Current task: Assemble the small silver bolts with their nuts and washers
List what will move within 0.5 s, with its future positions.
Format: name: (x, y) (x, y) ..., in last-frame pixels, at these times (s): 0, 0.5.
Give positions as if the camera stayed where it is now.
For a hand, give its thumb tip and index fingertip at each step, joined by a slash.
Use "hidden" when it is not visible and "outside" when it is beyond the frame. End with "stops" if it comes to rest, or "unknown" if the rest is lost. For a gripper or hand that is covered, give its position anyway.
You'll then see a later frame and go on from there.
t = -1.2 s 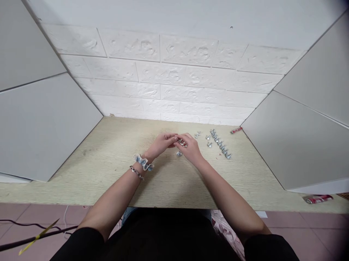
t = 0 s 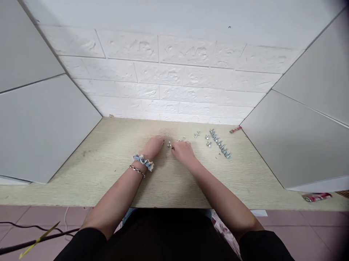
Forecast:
right hand: (175, 149)/(175, 152) (183, 139)/(181, 142)

